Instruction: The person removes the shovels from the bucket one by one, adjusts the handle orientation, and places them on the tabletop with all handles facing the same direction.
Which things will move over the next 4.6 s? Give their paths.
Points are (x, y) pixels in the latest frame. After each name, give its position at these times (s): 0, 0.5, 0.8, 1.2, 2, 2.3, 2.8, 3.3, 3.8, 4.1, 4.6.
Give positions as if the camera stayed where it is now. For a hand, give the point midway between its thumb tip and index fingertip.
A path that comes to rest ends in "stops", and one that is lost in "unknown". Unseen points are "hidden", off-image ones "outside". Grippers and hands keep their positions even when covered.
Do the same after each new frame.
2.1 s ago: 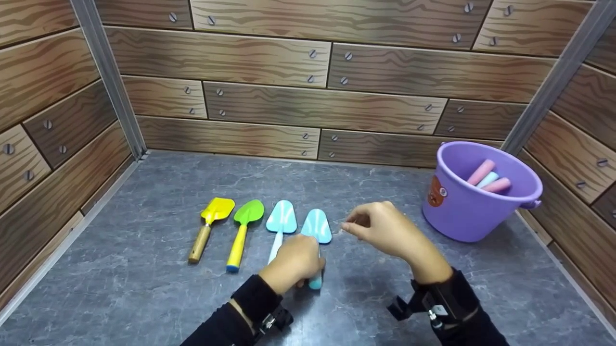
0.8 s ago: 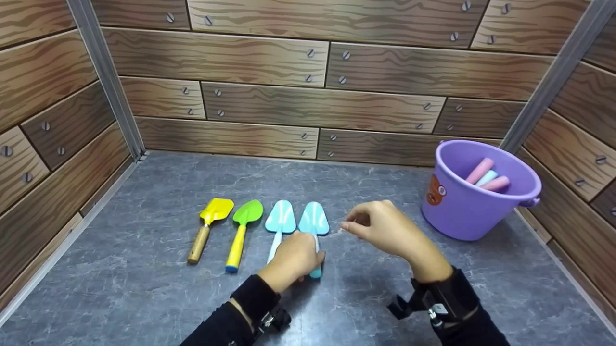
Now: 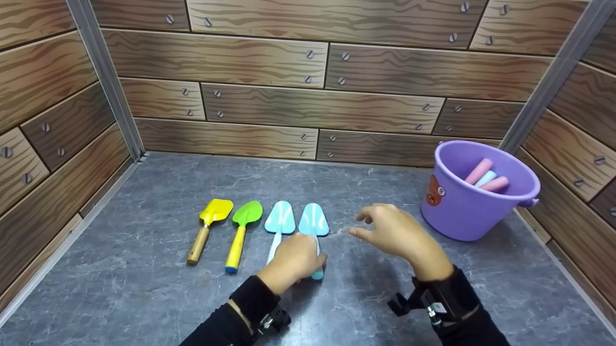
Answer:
left hand: (329, 264) (327, 263) (327, 259) (329, 237) (316, 240) (307, 243) (306, 258) stops
right hand: (359, 230) (359, 232) (359, 232) (360, 232) (362, 232) (361, 232) (362, 232) (363, 228) (403, 191) (445, 176) (469, 177)

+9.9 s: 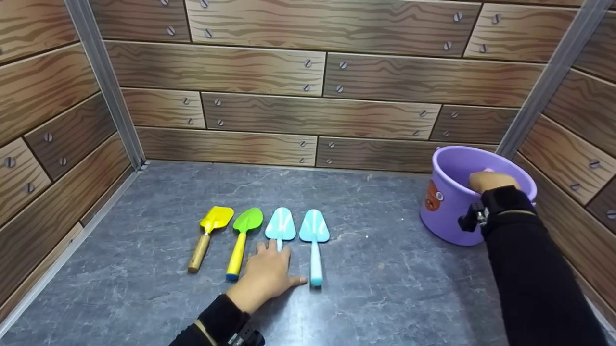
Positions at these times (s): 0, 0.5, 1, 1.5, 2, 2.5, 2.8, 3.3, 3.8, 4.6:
purple shovel with pink handle: hidden hidden (484, 150) (448, 145) (404, 178) (395, 189) (388, 197) (375, 210) (370, 219) (369, 230)

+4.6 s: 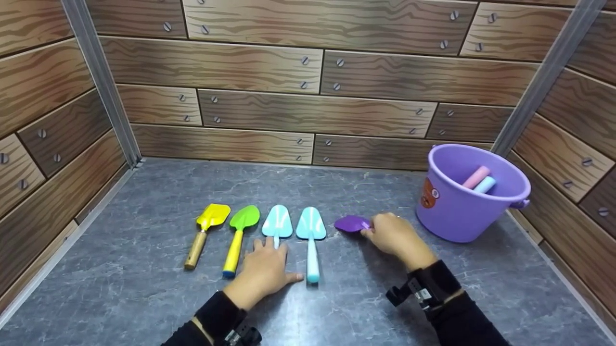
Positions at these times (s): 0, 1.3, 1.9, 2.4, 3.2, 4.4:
purple shovel with pink handle: (366, 227) (349, 242) stops
right hand: (375, 238) (354, 244) (356, 253) (354, 254) (352, 253) (370, 227)

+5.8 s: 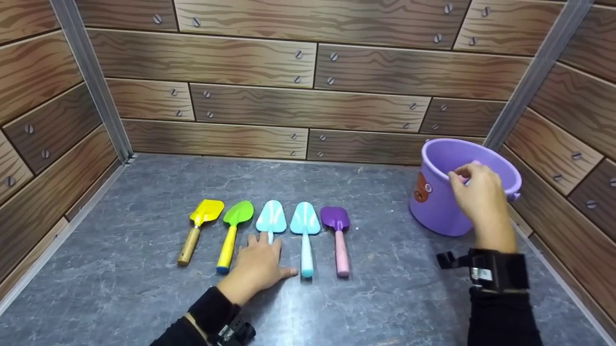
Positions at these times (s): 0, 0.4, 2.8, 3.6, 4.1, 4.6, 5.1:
square purple shovel with pink handle: (475, 164) (475, 164) hidden hidden (465, 168) (467, 139) (429, 136)
right hand: (458, 177) (462, 173) (473, 186) unknown

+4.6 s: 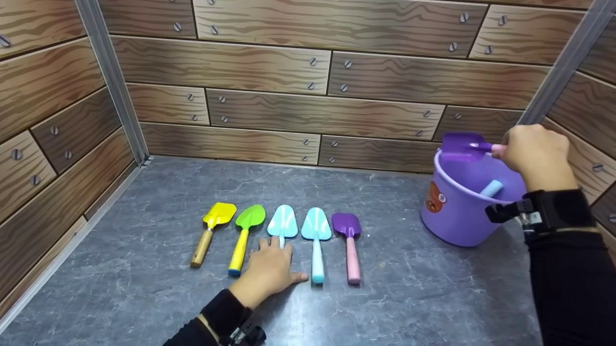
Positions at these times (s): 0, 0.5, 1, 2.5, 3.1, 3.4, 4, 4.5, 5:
square purple shovel with pink handle: (484, 148) (446, 145) (416, 174) (398, 216) (397, 228) (397, 231) (388, 238) (384, 242) (382, 240)
right hand: (499, 155) (462, 154) (429, 183) (410, 226) (409, 236) (410, 242) (402, 256) (393, 257) (390, 252)

